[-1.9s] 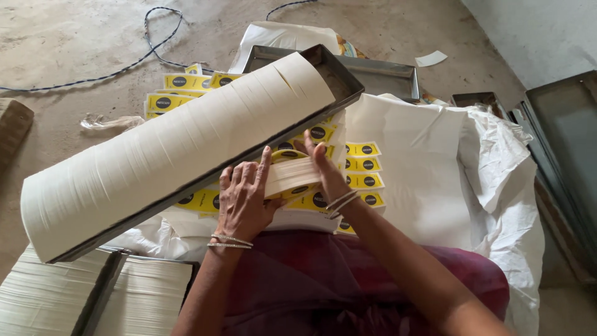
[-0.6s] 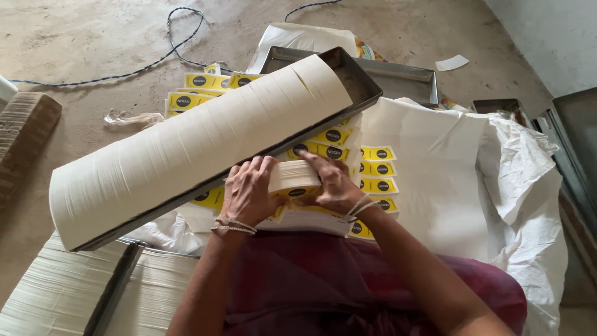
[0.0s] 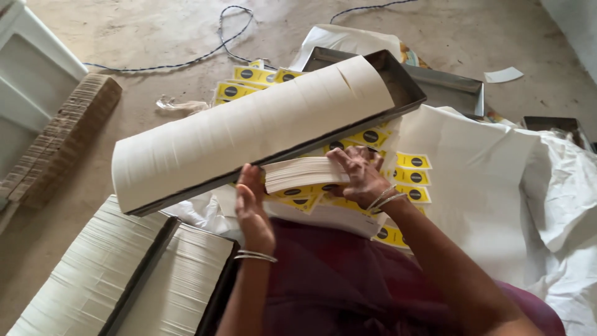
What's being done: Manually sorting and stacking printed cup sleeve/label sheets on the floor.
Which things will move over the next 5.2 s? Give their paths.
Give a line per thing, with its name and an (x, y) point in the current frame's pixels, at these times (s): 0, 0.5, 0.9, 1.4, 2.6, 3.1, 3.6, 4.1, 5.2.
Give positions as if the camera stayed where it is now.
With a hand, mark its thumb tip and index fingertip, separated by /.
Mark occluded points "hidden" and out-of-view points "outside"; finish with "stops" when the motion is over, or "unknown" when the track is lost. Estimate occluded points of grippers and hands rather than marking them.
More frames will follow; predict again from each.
thick stack of yellow cup sleeves: (305, 175) (300, 172) (297, 179) (406, 59) (391, 77) (388, 77) hidden hidden hidden
left hand: (239, 184)/(246, 165) (251, 192)/(256, 167) (294, 198)/(255, 163) (359, 133)/(337, 95) (383, 92)/(375, 65) (387, 103)/(388, 74) (392, 104)/(393, 75) (405, 103)/(418, 73) (420, 199)/(424, 203)
right hand: (328, 200)/(329, 159) (333, 194)/(323, 155) (322, 189)/(316, 161) (405, 72)/(430, 49) (401, 106)/(397, 84) (406, 104)/(401, 86) (430, 152)/(447, 133) (435, 204)/(434, 200) (409, 215)/(421, 217)

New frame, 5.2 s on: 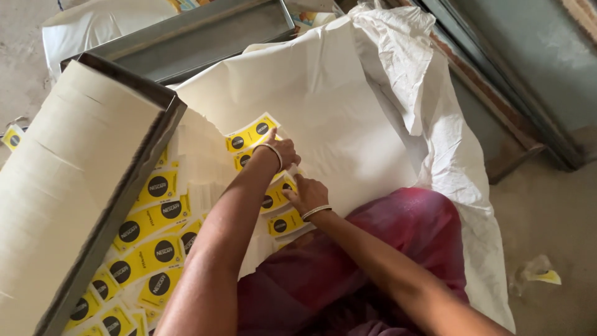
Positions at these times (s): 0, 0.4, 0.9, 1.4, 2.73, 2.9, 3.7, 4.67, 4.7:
small stack of yellow cup sleeves: hidden (289, 195) (328, 163) (339, 146) (338, 140) stops
left hand: (286, 167)/(294, 166) (284, 173)/(296, 164) (285, 172)/(294, 165) (286, 171)/(295, 165) (285, 174)/(301, 152) (275, 172)/(294, 152) (284, 173)/(293, 159) (275, 150)/(285, 162) (269, 147)/(280, 159)
right hand: (284, 193)/(297, 184) (287, 241)/(277, 210) (340, 159)/(342, 156) (344, 153)/(349, 152) (287, 199)/(292, 191) (288, 199)/(293, 188) (286, 199)/(293, 194) (277, 184)/(283, 184) (275, 181)/(282, 184)

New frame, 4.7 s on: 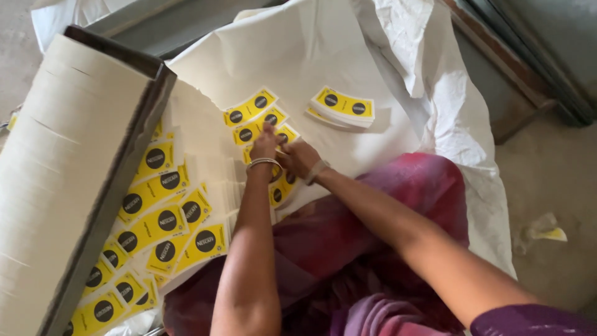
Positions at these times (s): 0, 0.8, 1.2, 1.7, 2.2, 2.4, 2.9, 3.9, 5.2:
bundle of yellow cup sleeves: (282, 180) (296, 150) (296, 172) (315, 166) (365, 105) (354, 115) (341, 108) (329, 134) (306, 152)
left hand: (267, 123)/(281, 135) (306, 171)/(301, 166) (297, 179)/(298, 172) (282, 158)/(309, 146) (313, 131)/(317, 131) (333, 116)/(335, 114) (327, 110)/(315, 108) (330, 147)/(305, 134) (306, 167)/(294, 147)
right hand: (276, 156)/(284, 159) (333, 121)/(339, 81) (311, 190)/(315, 176) (318, 178)/(328, 162) (359, 104)/(359, 97) (356, 113)/(356, 110) (360, 108)/(378, 104) (342, 136)/(352, 97) (309, 159)/(294, 123)

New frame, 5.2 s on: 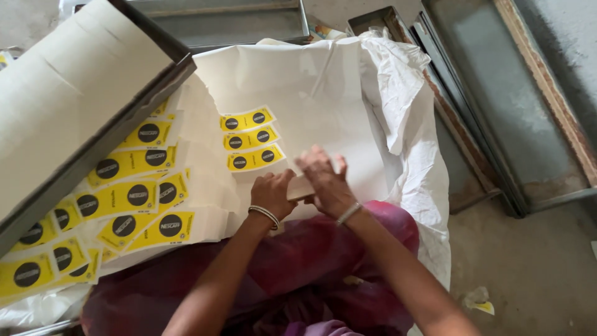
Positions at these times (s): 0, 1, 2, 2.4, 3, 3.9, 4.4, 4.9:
long metal tray filled with sleeves: (75, 103) (75, 103) (75, 103) (75, 103) (75, 103) (75, 103) (42, 224) (36, 203)
bundle of yellow cup sleeves: (300, 187) (290, 194) (298, 189) (281, 191) (289, 189) (296, 183) (265, 59) (331, 160)
left hand: (296, 202)/(291, 179) (255, 190)/(269, 184) (283, 208)/(277, 172) (290, 202)/(263, 167) (288, 200)/(258, 165) (249, 184)/(210, 125) (150, 25)/(154, 25) (154, 44)/(147, 54)
right hand: (303, 195)/(302, 157) (309, 202)/(295, 175) (295, 187)/(307, 159) (288, 197)/(277, 176) (301, 201)/(300, 177) (298, 208)/(310, 175) (261, 69)/(283, 44) (335, 159)/(330, 159)

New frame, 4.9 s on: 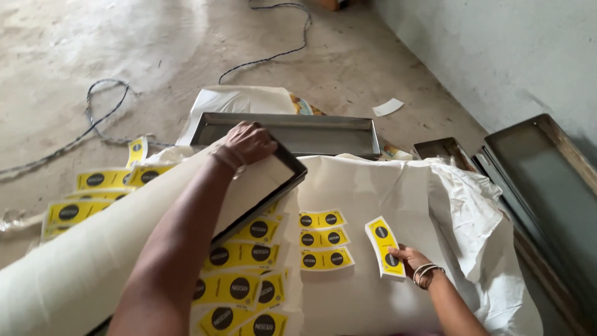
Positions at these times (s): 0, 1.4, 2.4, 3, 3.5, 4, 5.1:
long metal tray filled with sleeves: (131, 247) (201, 206) (181, 203) (161, 220) (157, 224) (88, 272) (76, 280)
small stack of yellow cup sleeves: hidden (402, 240) (389, 248) stops
bundle of yellow cup sleeves: (385, 247) hidden (376, 255) (364, 279) (355, 278) (309, 135) (243, 147)
left hand: (273, 144)/(264, 150) (247, 152)/(251, 155) (246, 141)/(247, 145) (246, 141)/(245, 141) (247, 143)/(245, 142) (242, 155)/(244, 150) (222, 157)/(224, 137)
right hand: (390, 247)/(384, 247) (394, 242)/(419, 235) (357, 260)/(356, 252) (376, 276)/(372, 270) (375, 285)/(368, 275) (309, 142)/(323, 126) (239, 160)/(249, 142)

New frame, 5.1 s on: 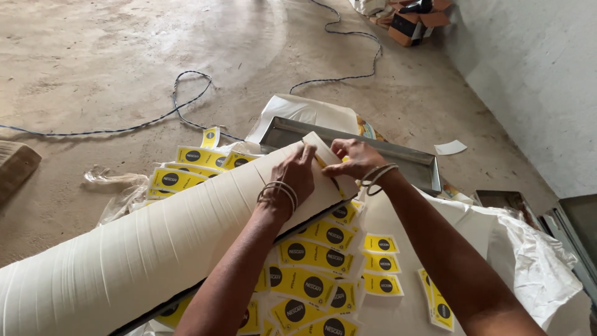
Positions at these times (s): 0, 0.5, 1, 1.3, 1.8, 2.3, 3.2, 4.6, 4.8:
long metal tray filled with sleeves: (168, 243) (168, 243) (168, 243) (168, 243) (168, 243) (168, 243) (168, 243) (168, 243) (221, 241)
left hand: (309, 168)/(313, 150) (312, 166)/(319, 146) (308, 144)/(303, 142) (299, 145)/(299, 143) (339, 193)/(332, 171) (323, 226)/(314, 202) (304, 212)/(299, 180) outside (82, 300)/(55, 282)
right hand: (325, 175)/(333, 159) (347, 192)/(343, 174) (346, 206)/(348, 182) (350, 209)/(350, 184) (364, 195)/(368, 173) (332, 170)/(345, 135) (323, 214)/(340, 177) (454, 330)/(455, 320) (331, 225)/(341, 192)

